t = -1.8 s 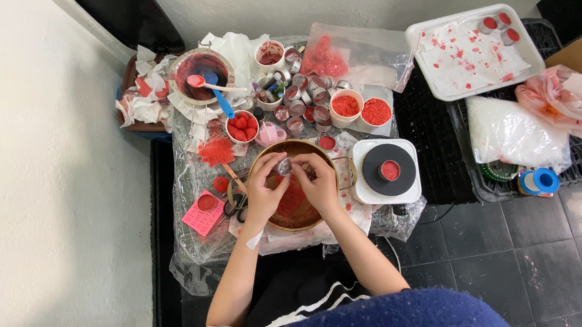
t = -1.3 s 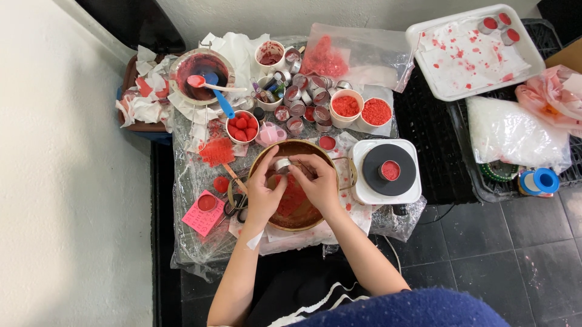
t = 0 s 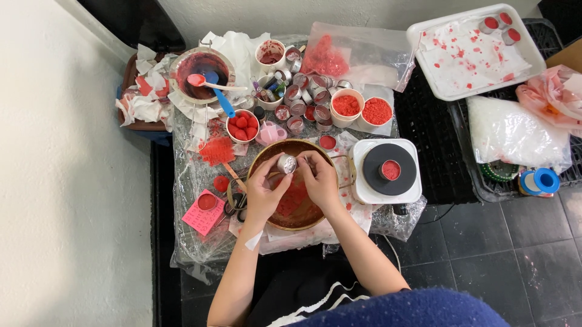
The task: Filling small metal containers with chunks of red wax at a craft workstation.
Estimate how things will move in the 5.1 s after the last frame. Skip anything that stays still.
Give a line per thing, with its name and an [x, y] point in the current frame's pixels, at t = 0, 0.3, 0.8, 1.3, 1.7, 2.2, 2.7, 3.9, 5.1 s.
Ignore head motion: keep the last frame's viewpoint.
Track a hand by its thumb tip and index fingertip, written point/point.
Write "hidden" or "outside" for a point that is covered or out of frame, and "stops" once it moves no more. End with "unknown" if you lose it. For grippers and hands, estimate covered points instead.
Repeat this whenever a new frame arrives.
small metal tin of red wax: [286, 163] [288, 164] [286, 171] [297, 173] [309, 179] [427, 177] [415, 177] [404, 178] [404, 178]
small metal tin of red wax: [327, 143] [327, 143] [327, 143] [327, 143] [327, 143] [327, 143] [327, 143] [327, 142] [285, 174]
left hand: [291, 176]/[283, 154] [294, 177]/[283, 154] [295, 181]/[282, 164] [288, 173]/[290, 171] [314, 203]/[304, 171] [314, 204]/[306, 202] [320, 218]/[315, 207] [338, 148]/[335, 130] [279, 179]/[286, 164]
right hand: [301, 161]/[299, 159] [298, 162]/[296, 163] [295, 165]/[298, 169] [288, 190]/[292, 162] [314, 192]/[309, 167] [423, 186]/[434, 185] [413, 189]/[429, 180] [405, 210]/[427, 204] [410, 209]/[428, 203]

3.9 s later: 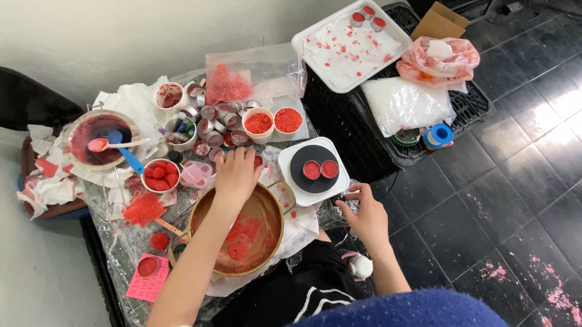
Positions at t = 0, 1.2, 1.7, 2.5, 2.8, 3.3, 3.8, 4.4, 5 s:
small metal tin of red wax: [256, 163] [224, 208] [217, 216] [224, 223] [224, 225] [222, 224] [224, 226] [205, 220] [216, 213]
left hand: [260, 168]/[251, 152] [211, 219]/[215, 201] [205, 222]/[208, 213] [211, 220]/[220, 216] [211, 220]/[219, 217] [208, 220]/[217, 218] [213, 221]/[222, 219] [191, 221]/[200, 217] [191, 219]/[204, 204]
right hand: [338, 202]/[354, 190] [342, 200]/[355, 189] [226, 216]/[221, 209] [228, 222]/[222, 216] [227, 224]/[221, 219] [224, 229]/[218, 225] [227, 224]/[221, 220] [228, 221]/[235, 222] [221, 225]/[222, 213]

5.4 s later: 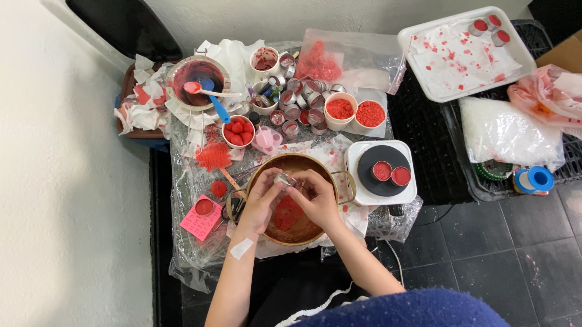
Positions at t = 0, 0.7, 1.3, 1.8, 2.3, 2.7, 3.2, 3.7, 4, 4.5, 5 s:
left hand: [279, 183]/[281, 172] [267, 176]/[277, 172] [288, 192]/[285, 169] [290, 194]/[286, 170] [291, 195]/[287, 171] [290, 194]/[286, 170] [287, 192]/[282, 170] [275, 183]/[286, 188] [284, 189]/[286, 183] stops
right hand: [288, 190]/[292, 180] [301, 179]/[298, 179] [296, 184]/[295, 180] [298, 185]/[295, 181] [298, 187]/[294, 182] [297, 185]/[295, 180] [302, 181]/[298, 178] [294, 188]/[293, 183] stops

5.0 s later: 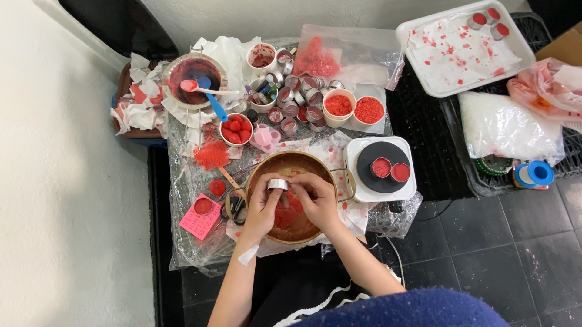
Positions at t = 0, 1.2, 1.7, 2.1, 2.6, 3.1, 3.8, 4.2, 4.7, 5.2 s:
left hand: [281, 188]/[283, 179] [281, 191]/[283, 184] [281, 191]/[283, 184] [284, 194]/[286, 187] [288, 195]/[287, 188] [286, 196]/[287, 186] [284, 193]/[282, 171] [284, 190]/[278, 169] [286, 193]/[276, 171] [281, 192]/[269, 171]

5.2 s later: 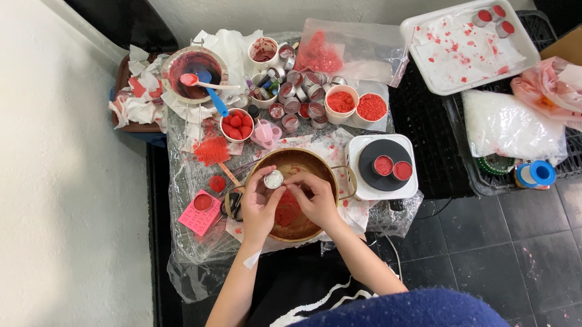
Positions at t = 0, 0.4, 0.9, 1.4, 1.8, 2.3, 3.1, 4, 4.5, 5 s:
small metal tin of red wax: [274, 180] [274, 181] [274, 182] [274, 182] [274, 179] [269, 181] [274, 194] [268, 190] [261, 188] [260, 191]
left hand: [282, 189]/[271, 168] [283, 191]/[271, 170] [284, 191]/[271, 170] [283, 192]/[270, 171] [276, 185]/[274, 170] [259, 181]/[273, 174] [269, 190]/[276, 186] [261, 181]/[272, 182] [250, 180]/[270, 183] [240, 175]/[266, 186]
right hand: [290, 187]/[289, 182] [291, 184]/[289, 179] [293, 184]/[289, 179] [293, 183]/[290, 179] [294, 181]/[291, 177] [290, 185]/[296, 189] [298, 183]/[294, 177] [282, 201]/[280, 197] [289, 185]/[294, 192] [289, 182]/[287, 174]

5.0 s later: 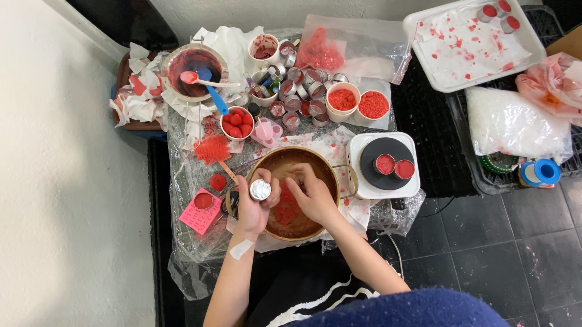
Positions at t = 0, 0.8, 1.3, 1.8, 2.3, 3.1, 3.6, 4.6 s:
small metal tin of red wax: [260, 190] [270, 189] [274, 193] [277, 195] [275, 195] [281, 194] [288, 192] [287, 138]
left hand: [240, 173]/[267, 185] [258, 176]/[275, 181] [265, 180]/[276, 188] [263, 182]/[282, 188] [261, 179]/[281, 192] [278, 187]/[291, 185] [285, 189]/[294, 192] [293, 147]/[286, 122]
right hand: [289, 180]/[288, 172] [289, 187]/[284, 181] [287, 189]/[284, 184] [294, 184]/[292, 180] [291, 184]/[297, 186] [286, 191]/[288, 185] [302, 175]/[293, 173] [300, 182]/[304, 181]

